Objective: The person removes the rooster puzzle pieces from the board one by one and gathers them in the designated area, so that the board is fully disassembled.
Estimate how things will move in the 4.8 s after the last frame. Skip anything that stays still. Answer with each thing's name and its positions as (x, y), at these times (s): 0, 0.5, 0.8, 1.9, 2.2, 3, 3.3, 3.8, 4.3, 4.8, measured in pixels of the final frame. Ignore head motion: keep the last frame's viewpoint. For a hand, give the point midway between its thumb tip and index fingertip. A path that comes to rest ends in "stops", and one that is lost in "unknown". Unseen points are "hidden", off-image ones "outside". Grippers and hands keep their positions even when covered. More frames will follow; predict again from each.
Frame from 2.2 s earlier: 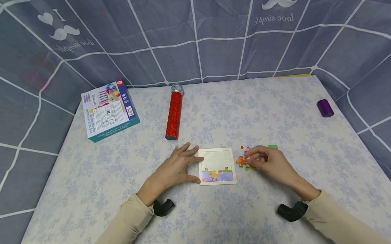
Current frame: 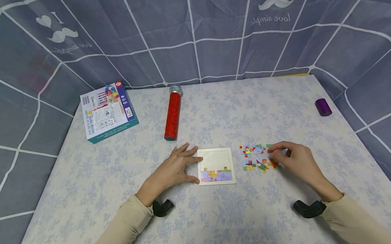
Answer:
lavender puzzle piece with pink mark: (205, 176) (205, 176) (205, 176) (206, 176) (206, 176) (227, 178) (240, 179) (249, 181) stops
right hand: (268, 153) (228, 165) (211, 173) (209, 176) (208, 175) (228, 175) (241, 176) (250, 177) stops

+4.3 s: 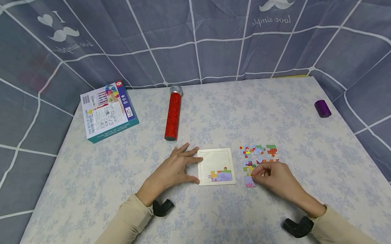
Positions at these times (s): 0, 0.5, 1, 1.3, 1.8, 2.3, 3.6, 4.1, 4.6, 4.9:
yellow and lavender puzzle piece: (215, 176) (215, 176) (215, 176) (215, 176) (215, 176) (216, 176) (255, 177) (266, 181) stops
right hand: (253, 177) (252, 176) (232, 173) (220, 175) (219, 177) (220, 176) (259, 173) (268, 175) stops

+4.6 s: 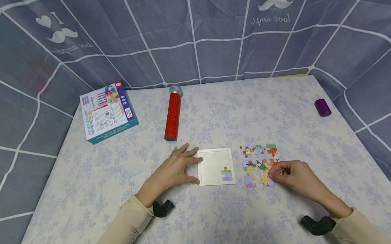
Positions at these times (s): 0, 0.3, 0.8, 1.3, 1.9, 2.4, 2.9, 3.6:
green and lavender puzzle piece: (227, 176) (227, 176) (227, 176) (227, 176) (226, 175) (228, 176) (253, 176) (283, 180)
right hand: (268, 176) (269, 176) (260, 166) (233, 169) (225, 171) (227, 170) (251, 169) (280, 172)

